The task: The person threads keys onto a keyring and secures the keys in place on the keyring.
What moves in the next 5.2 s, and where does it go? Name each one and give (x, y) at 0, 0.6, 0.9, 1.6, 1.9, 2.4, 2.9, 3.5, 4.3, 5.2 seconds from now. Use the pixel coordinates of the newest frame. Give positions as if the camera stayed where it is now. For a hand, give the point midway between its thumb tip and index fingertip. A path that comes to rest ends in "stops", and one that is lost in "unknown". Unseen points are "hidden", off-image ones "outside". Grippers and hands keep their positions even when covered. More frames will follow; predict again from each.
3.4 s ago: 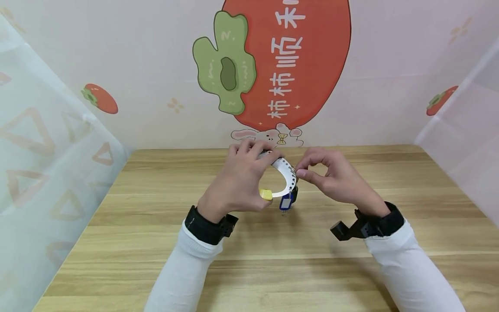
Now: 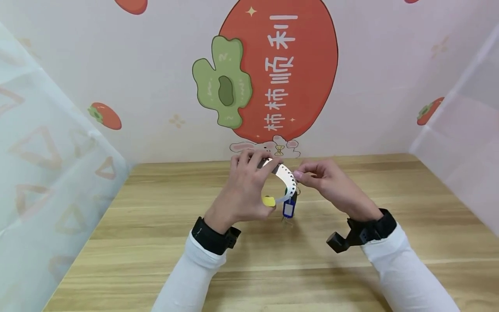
left hand: (276, 183) (276, 184) (276, 186) (276, 187) (277, 188) (276, 182) (274, 191) (276, 189) (263, 164) (266, 176)

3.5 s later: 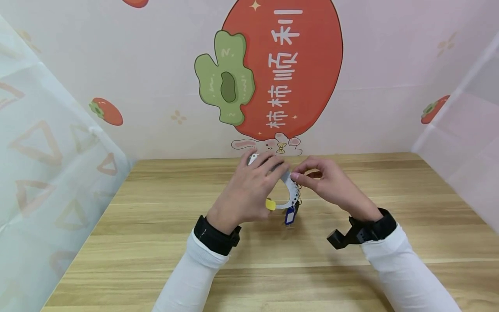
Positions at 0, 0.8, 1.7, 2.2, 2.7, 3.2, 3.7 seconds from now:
large metal keyring with yellow grip and tagged keys: (281, 185) (282, 173) (281, 175) (280, 178) (277, 178) (275, 175) (275, 173)
left hand: (279, 188) (265, 162) (269, 175) (268, 178) (258, 173) stops

